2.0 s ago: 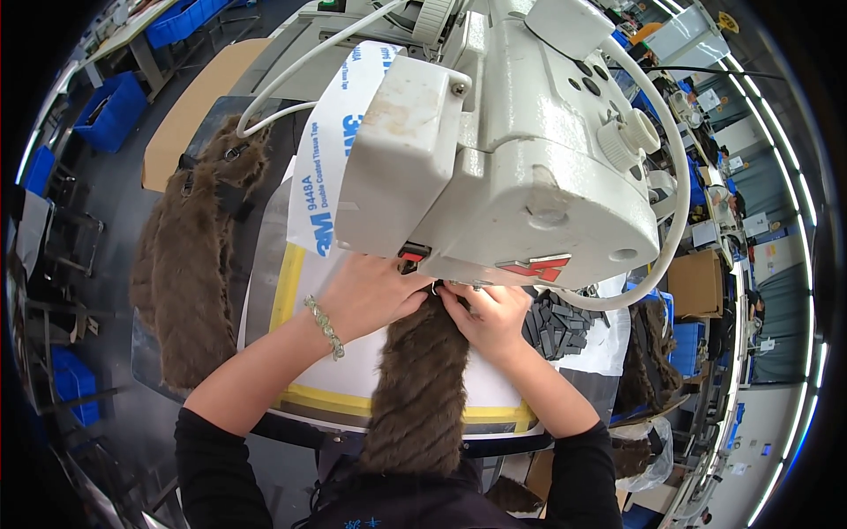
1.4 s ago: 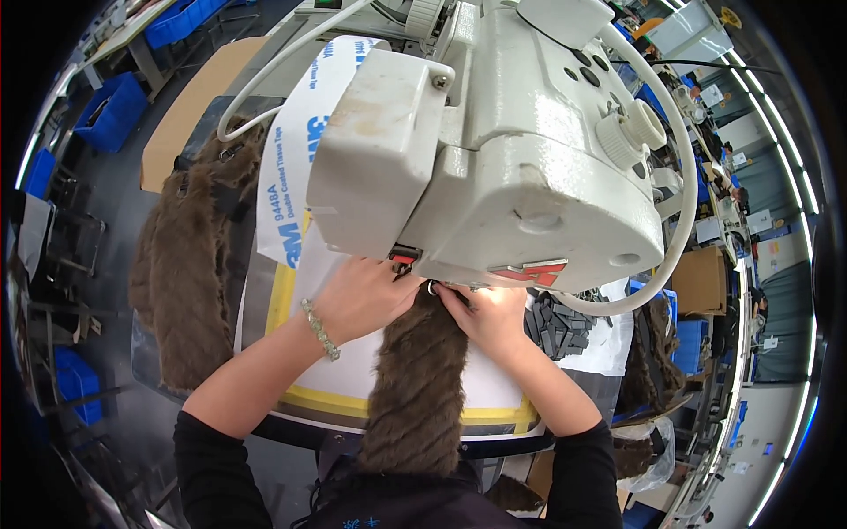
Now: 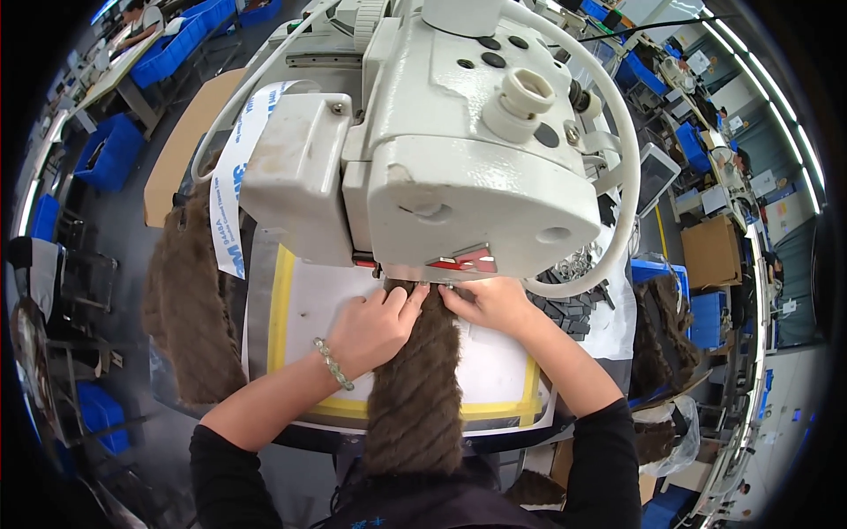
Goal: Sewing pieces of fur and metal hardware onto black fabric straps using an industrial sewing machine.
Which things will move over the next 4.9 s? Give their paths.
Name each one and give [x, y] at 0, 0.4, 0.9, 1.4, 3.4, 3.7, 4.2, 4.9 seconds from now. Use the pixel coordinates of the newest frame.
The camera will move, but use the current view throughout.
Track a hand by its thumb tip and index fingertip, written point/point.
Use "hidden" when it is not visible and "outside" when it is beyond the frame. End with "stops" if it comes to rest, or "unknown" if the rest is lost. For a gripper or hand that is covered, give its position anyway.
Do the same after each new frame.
brown fur piece with metal ring and strap: [416, 384] [413, 382] [412, 383] [414, 384] [416, 378] [427, 376] [440, 419] [445, 423]
left hand: [401, 314]/[422, 287] [408, 309]/[419, 285] [398, 309]/[411, 283] [395, 310]/[408, 285] [388, 357]/[396, 297] [411, 424]/[398, 346] [439, 407]/[432, 334] [437, 396]/[455, 307]
right hand: [445, 292]/[442, 278] [442, 295]/[445, 288] [439, 297]/[435, 280] [437, 298]/[430, 280] [467, 358]/[473, 320] [435, 386]/[425, 348] [453, 443]/[433, 412] [471, 378]/[461, 372]

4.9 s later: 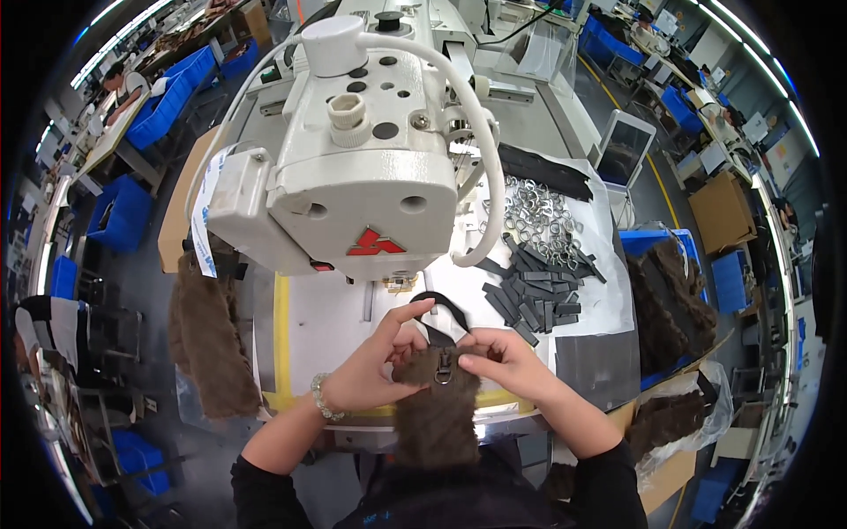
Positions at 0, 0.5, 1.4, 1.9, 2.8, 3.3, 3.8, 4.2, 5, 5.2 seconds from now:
brown fur piece with metal ring and strap: [437, 413] [433, 412] [433, 415] [434, 426] [430, 423] [451, 466] [666, 427] [666, 418] [692, 418] [692, 418]
left hand: [426, 388]/[429, 302] [434, 394]/[429, 311] [433, 388]/[424, 312] [432, 374]/[423, 304] [429, 380]/[420, 305] [407, 342]/[390, 294] [393, 329]/[372, 281] [396, 337]/[384, 292] [440, 367]/[447, 360] [439, 365]/[444, 357]
right hand: [456, 368]/[448, 364] [457, 361]/[444, 367] [450, 352]/[444, 362] [437, 392]/[445, 381] [448, 374]/[438, 376] [460, 460]/[449, 452] [707, 422]/[718, 409] [705, 403]/[724, 400] [511, 332]/[512, 321] [532, 314]/[536, 306]

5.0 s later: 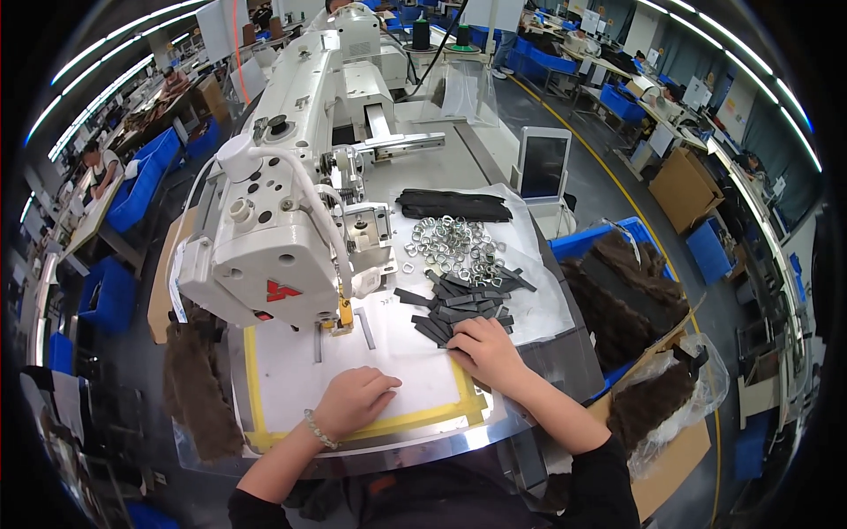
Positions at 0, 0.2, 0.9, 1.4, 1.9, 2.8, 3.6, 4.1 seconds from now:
bundle of long black straps: [454, 204] [454, 204] [454, 204] [443, 204] [442, 206] [438, 201] [439, 254] [391, 371]
left hand: [390, 394]/[395, 387] [389, 392]/[391, 384] [381, 389]/[383, 383] [380, 389]/[381, 383] [383, 391]/[385, 385] [386, 392]/[385, 386] [373, 376]/[375, 357] [397, 415]/[420, 408]
right hand: [455, 355]/[452, 344] [469, 334]/[472, 326] [458, 204]/[463, 186] [435, 217]/[443, 197] [443, 228]/[443, 204] [437, 207]/[443, 190] [470, 262]/[466, 241] [416, 399]/[399, 382]

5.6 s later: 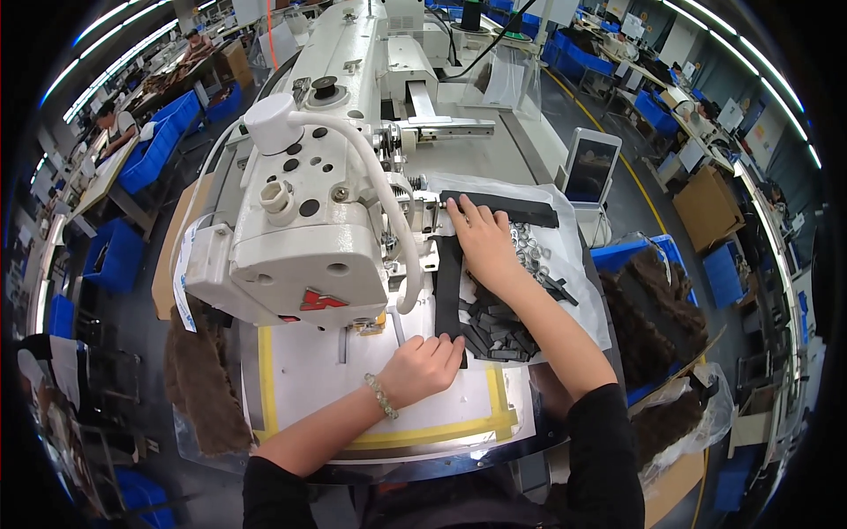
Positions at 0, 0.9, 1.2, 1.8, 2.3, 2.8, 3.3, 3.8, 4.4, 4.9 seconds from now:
bundle of long black straps: [450, 294] [449, 301] [448, 298] [449, 302] [449, 301] [453, 306] [452, 308] [452, 301] [447, 330] [453, 304]
single long black strap: hidden hidden hidden [449, 304] [449, 303] [451, 313] [417, 327] [402, 334] [378, 331] [376, 331]
left hand: [444, 354]/[455, 341] [447, 378]/[447, 361] [444, 368]/[444, 360] [445, 355]/[444, 350] [438, 349]/[442, 343] [434, 384]/[449, 373] [404, 397]/[414, 386] [393, 400]/[399, 392] [377, 361]/[381, 349] [400, 385]/[395, 348]
right hand: [472, 238]/[456, 201] [473, 377]/[469, 368] [461, 378]/[460, 362] [462, 355]/[456, 348] [468, 347]/[465, 329] [472, 295]/[444, 275] [467, 297]/[449, 267] [419, 378]/[396, 359] [456, 353]/[439, 331] [483, 332]/[473, 305]

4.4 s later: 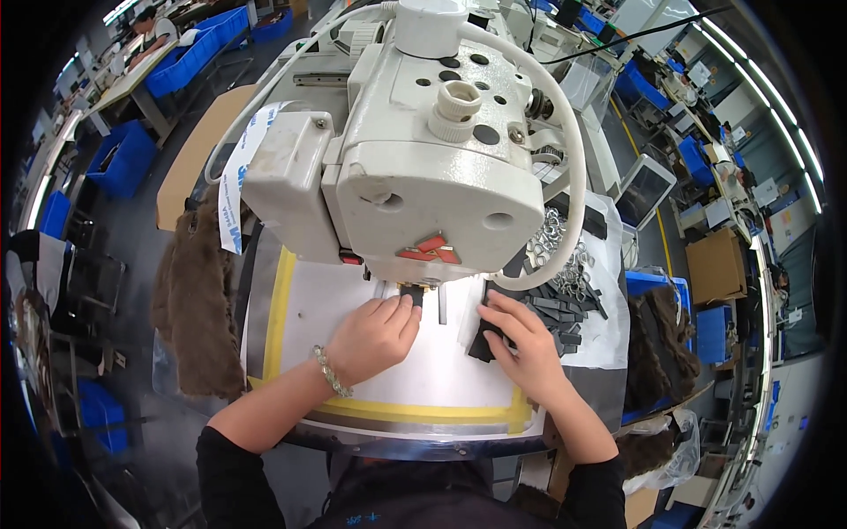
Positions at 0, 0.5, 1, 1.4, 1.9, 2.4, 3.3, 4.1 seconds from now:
bundle of long black straps: [490, 311] [502, 286] stops
brown fur piece: hidden hidden hidden hidden [666, 332] [656, 340] [425, 400] [408, 407]
left hand: [405, 326]/[412, 314] [421, 356]/[428, 316] [425, 361]/[430, 315] [423, 362]/[428, 316] [424, 364]/[433, 320] [420, 366]/[431, 339] [419, 352]/[418, 305] [367, 374]/[406, 344]
right hand: [490, 337]/[483, 310] [522, 322]/[522, 293] [519, 323]/[518, 296] [514, 328]/[514, 300] [560, 312]/[566, 286] [640, 350]/[652, 346] [382, 471]/[379, 452] [443, 383]/[426, 364]

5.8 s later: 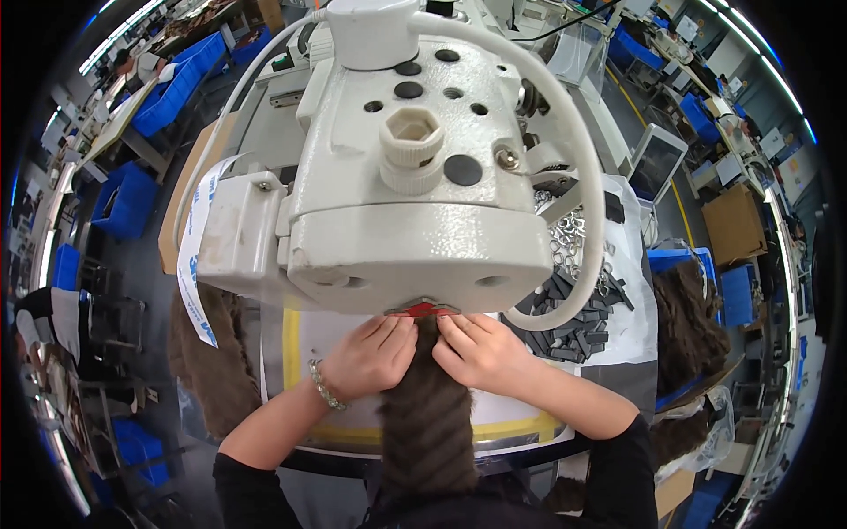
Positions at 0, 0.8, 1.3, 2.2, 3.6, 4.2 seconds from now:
left hand: [403, 342]/[408, 328] [398, 339]/[398, 339] [393, 337]/[395, 336] [396, 337]/[403, 330] [398, 375]/[403, 353] [432, 421]/[430, 369]
right hand: [455, 351]/[451, 340] [461, 344]/[463, 346] [455, 344]/[457, 344] [449, 339]/[448, 336] [492, 366]/[479, 348] [559, 316]/[561, 312]

